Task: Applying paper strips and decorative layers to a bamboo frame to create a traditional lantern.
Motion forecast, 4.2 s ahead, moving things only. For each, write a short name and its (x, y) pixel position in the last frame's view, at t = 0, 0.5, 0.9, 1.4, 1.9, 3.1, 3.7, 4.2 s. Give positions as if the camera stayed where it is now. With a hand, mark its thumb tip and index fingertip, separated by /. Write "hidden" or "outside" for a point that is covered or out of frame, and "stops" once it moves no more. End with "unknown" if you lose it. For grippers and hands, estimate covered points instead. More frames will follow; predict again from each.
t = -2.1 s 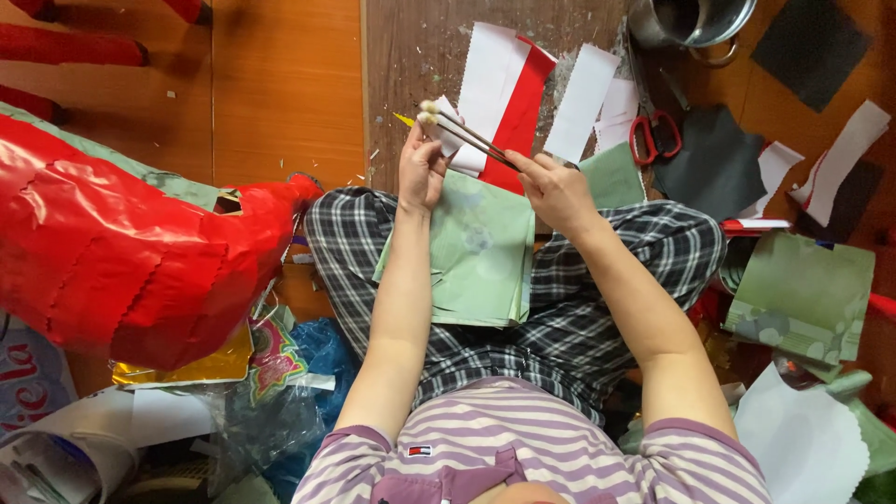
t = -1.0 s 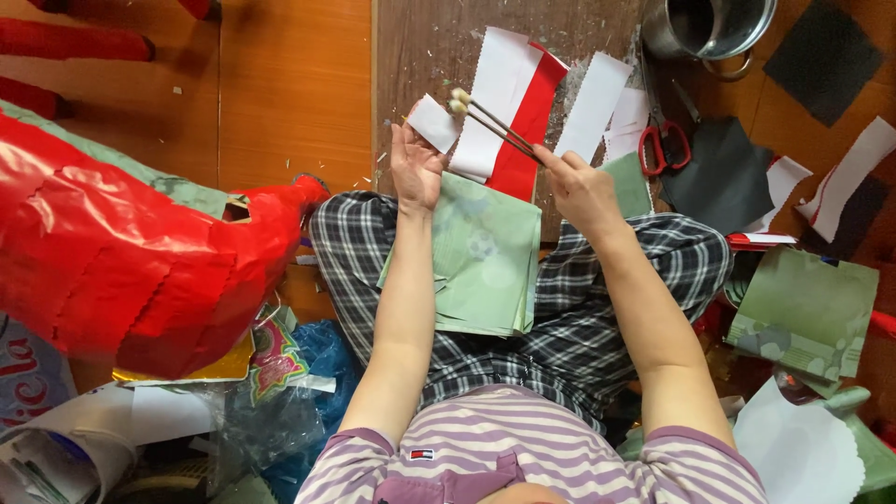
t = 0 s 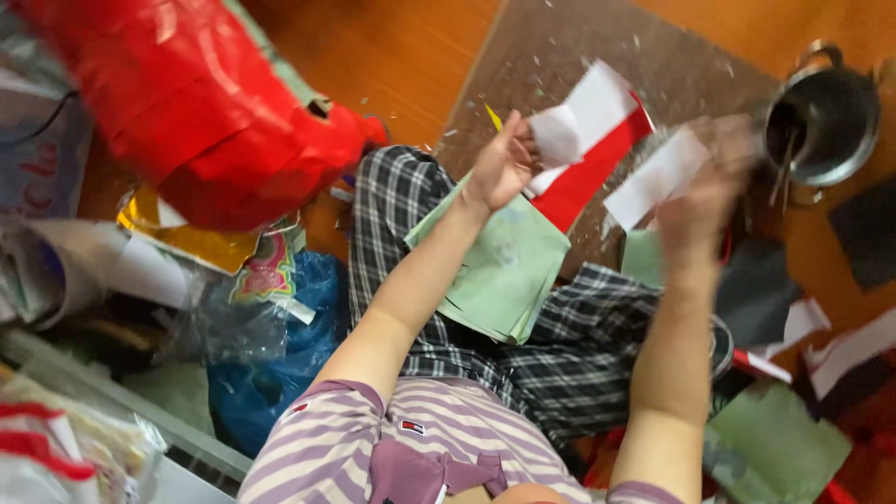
small red paper piece with white back: (556, 136) (444, 134) (269, 125) (280, 149) (276, 150) (266, 173) (266, 173) (325, 166)
bamboo horse frame covered in red and green paper: (196, 112) (196, 112) (196, 112) (196, 112) (196, 112) (196, 112) (196, 112) (218, 47)
left hand: (512, 112)/(549, 119) (364, 210)/(376, 192) (295, 190)/(277, 142) (297, 192)/(264, 154) (297, 189)/(260, 152) (212, 168)/(193, 130) (364, 156)/(366, 132) outside
right hand: (675, 170)/(702, 134) (477, 121)/(473, 113) (304, 105)/(306, 118) (296, 133)/(300, 126) (302, 152)/(277, 121) (377, 173)/(346, 123) (590, 226)/(595, 200) (585, 208)/(589, 184)

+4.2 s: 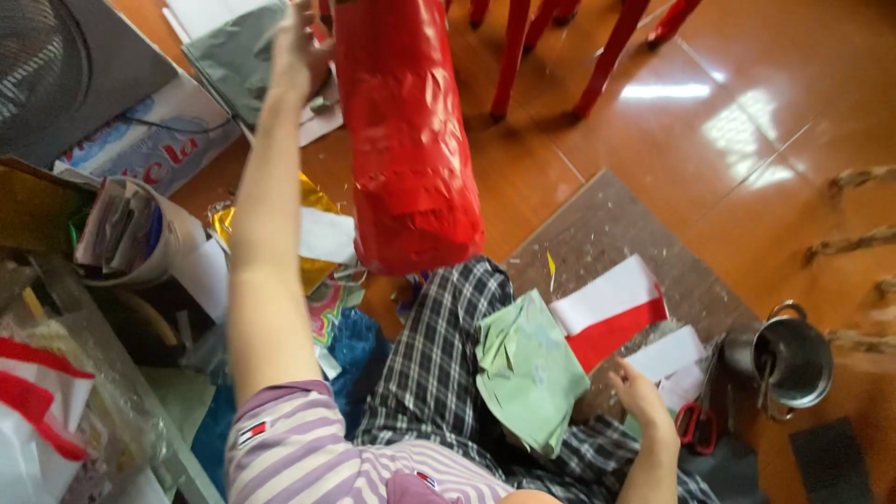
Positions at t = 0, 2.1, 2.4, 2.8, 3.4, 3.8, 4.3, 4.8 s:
bamboo horse frame covered in red and green paper: (403, 126) (764, 104) (737, 88) (704, 113) (803, 219) (839, 239) (817, 237) (846, 240)
right hand: (608, 376)/(616, 358) (544, 126)/(602, 78) (606, 191)/(660, 140) (686, 257)/(712, 194) (742, 291)/(795, 273) (721, 305)/(773, 293) (717, 303)/(783, 291) (703, 325)/(779, 313)

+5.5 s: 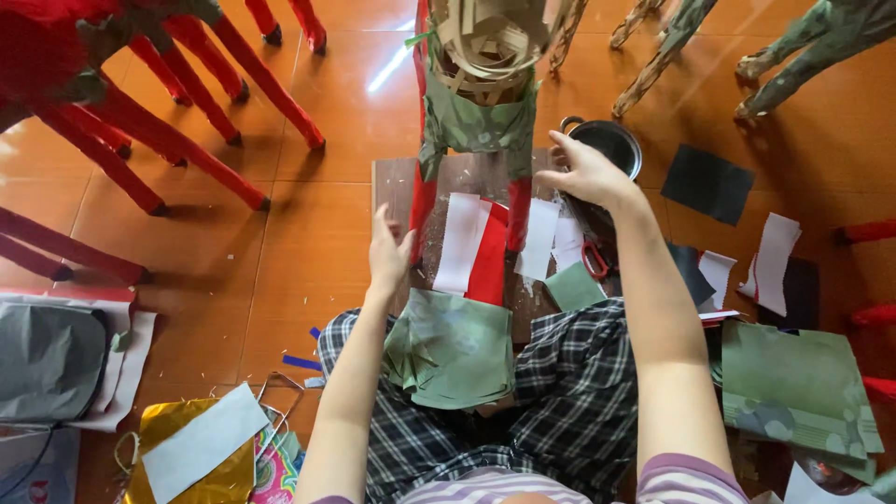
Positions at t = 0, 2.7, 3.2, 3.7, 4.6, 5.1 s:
wooden glue swab sticks: (584, 193) (584, 193) (584, 193) (584, 193) (604, 204) (602, 234)
right hand: (539, 178)/(550, 131) (663, 170)/(654, 156) unknown

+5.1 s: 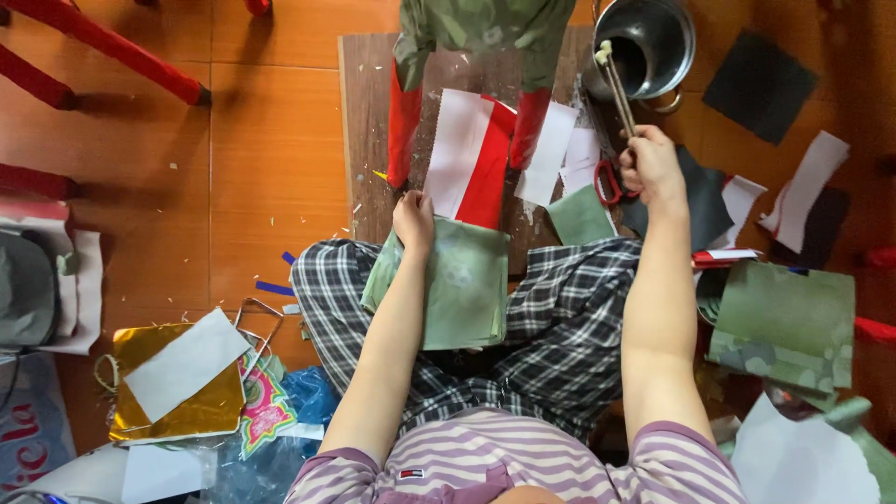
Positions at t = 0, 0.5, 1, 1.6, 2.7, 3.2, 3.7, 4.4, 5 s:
wooden glue swab sticks: (619, 95) (587, 223) (434, 157) (445, 240) (431, 133) (431, 130) (640, 96) (595, 81) (595, 81)
wide red paper strip with white back: (455, 151) (421, 171) (408, 174) (421, 163) (424, 166) (424, 162) (429, 155) (423, 230) (298, 91)
left hand: (429, 198)/(423, 196) (432, 205)/(431, 201) (432, 216)/(435, 208) (425, 197)/(432, 196) (421, 204)/(435, 196) (421, 205)/(409, 188) (428, 192)/(435, 177) (428, 184)/(427, 170) (276, 40)/(301, 31)
right hand: (631, 139)/(623, 133) (587, 263)/(579, 247) (457, 183)/(459, 171) (474, 277)/(477, 258) (456, 163)/(457, 153) (456, 162)/(453, 148) (615, 163)/(605, 154) (469, 189)/(466, 144) (509, 32)/(498, 28)

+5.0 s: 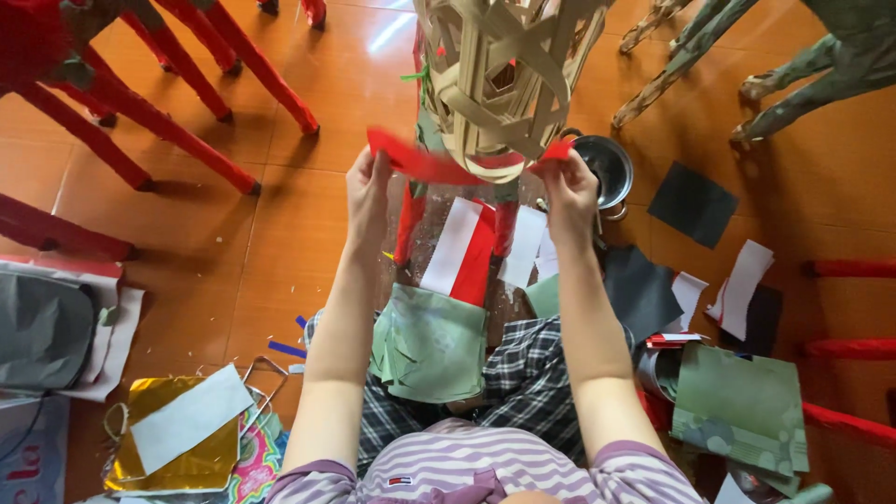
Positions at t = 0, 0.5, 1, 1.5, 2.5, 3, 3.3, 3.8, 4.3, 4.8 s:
wooden glue swab sticks: (598, 207) (598, 207) (598, 207) (598, 207) (595, 187) (607, 187) (608, 199) (584, 245) (458, 256) (463, 317)
narrow red paper strip with white back: (451, 245) (451, 245) (451, 245) (451, 245) (451, 245) (445, 278) (448, 257) (439, 246) (443, 272) (451, 275)
left hand: (385, 152)/(400, 149) (400, 112)/(411, 120) (406, 110)/(414, 119) (399, 127)/(409, 119) (403, 215)/(399, 210) (449, 287)/(435, 277) (449, 276)/(443, 270) (424, 274)/(428, 269) (444, 305)/(446, 296) (444, 304)/(453, 303)
right hand: (547, 160)/(538, 157) (513, 144)/(522, 128) (521, 139)/(519, 146) (522, 146)/(519, 113) (570, 213)/(584, 195) (601, 215)/(600, 215) (596, 226)/(595, 227) (607, 303)/(592, 297) (479, 279)/(471, 268) (497, 346)/(487, 334)

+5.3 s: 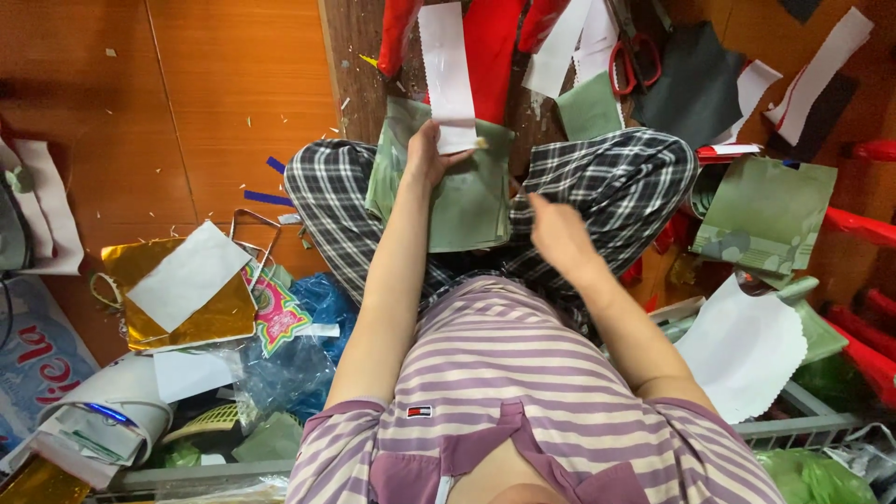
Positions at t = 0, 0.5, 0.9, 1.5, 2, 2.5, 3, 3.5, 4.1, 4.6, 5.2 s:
wooden glue swab sticks: (507, 171) (431, 47) (452, 82) (440, 79) outside outside outside outside stops
narrow red paper strip with white back: (448, 78) (438, 85) (433, 86) (429, 88) (432, 76) (450, 68) (454, 67) (441, 102) (420, 94) (428, 93) (432, 85)
left hand: (433, 122)/(450, 115) (432, 128)/(446, 117) (427, 127)/(442, 116) (425, 134)/(435, 122) (426, 129)/(425, 114) (429, 141)/(437, 121) (437, 128)/(434, 120) (428, 124)/(427, 111) (446, 157)/(427, 135) (436, 158)/(426, 127) (424, 128)/(430, 116)
right hand: (539, 215)/(527, 194) (463, 95)/(447, 71) (481, 111)/(470, 97) (479, 126)/(477, 102) outside (607, 19)/(602, 15) (609, 1)/outside (593, 42)/(600, 15) (503, 125)/(500, 103) (443, 136)/(445, 132) (455, 121)/(453, 98)

